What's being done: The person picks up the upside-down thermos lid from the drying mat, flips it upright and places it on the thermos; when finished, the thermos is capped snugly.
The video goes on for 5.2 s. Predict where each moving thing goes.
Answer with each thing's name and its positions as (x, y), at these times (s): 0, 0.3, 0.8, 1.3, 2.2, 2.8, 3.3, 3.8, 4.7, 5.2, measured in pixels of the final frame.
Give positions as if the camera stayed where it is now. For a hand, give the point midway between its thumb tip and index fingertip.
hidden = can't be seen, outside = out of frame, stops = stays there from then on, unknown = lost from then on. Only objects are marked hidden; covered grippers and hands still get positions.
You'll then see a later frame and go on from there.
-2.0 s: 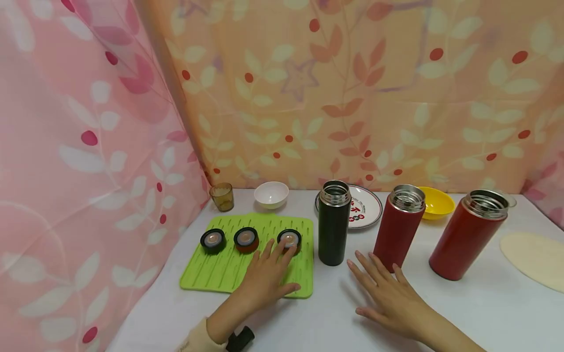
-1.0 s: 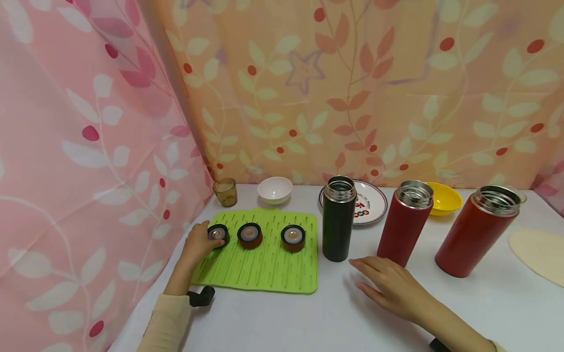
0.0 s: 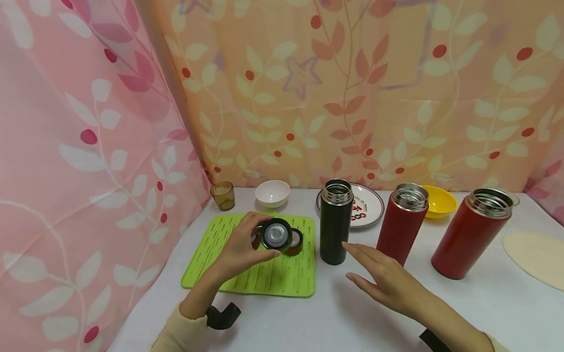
black thermos lid: (276, 235) (299, 236) (323, 240) (330, 236) (334, 239) (332, 235) (316, 213) (329, 179) (337, 181) (338, 183)
left hand: (276, 237) (300, 239) (323, 244) (318, 231) (322, 244) (324, 236) (310, 214) (321, 179) (331, 180) (330, 181)
right hand: (344, 264) (336, 252) (335, 239) (341, 234) (342, 231) (341, 236) (352, 221) (343, 212) (339, 214) unknown

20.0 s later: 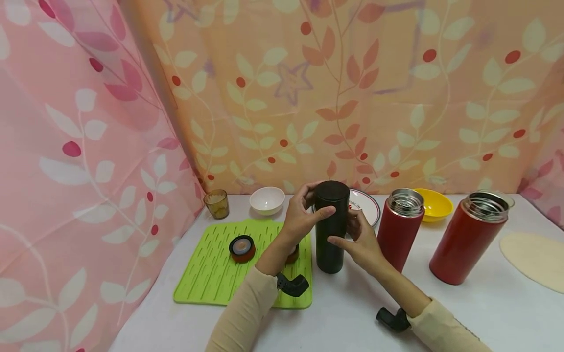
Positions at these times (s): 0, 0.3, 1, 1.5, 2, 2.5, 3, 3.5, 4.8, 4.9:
red thermos lid with steel top: (242, 248) (242, 248) (242, 248) (242, 248) (242, 248) (242, 248) (242, 248) (242, 248) (271, 242) (280, 241)
left hand: (329, 194) (329, 193) (329, 194) (330, 194) (328, 193) (328, 194) (323, 195) (266, 218) (273, 243) (283, 242)

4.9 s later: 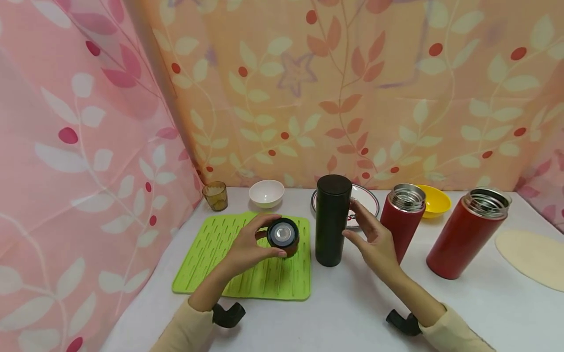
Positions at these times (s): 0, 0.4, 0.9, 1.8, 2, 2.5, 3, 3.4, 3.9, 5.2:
red thermos lid with steel top: (283, 234) (318, 237) (330, 237) (337, 237) (335, 238) (324, 231) (344, 216) (395, 208) (408, 189) (411, 192)
left hand: (283, 235) (317, 238) (322, 231) (321, 233) (325, 235) (319, 229) (339, 214) (388, 207) (403, 187) (407, 188)
right hand: (349, 216) (345, 229) (343, 232) (346, 231) (343, 235) (376, 221) (419, 216) (404, 220) stops

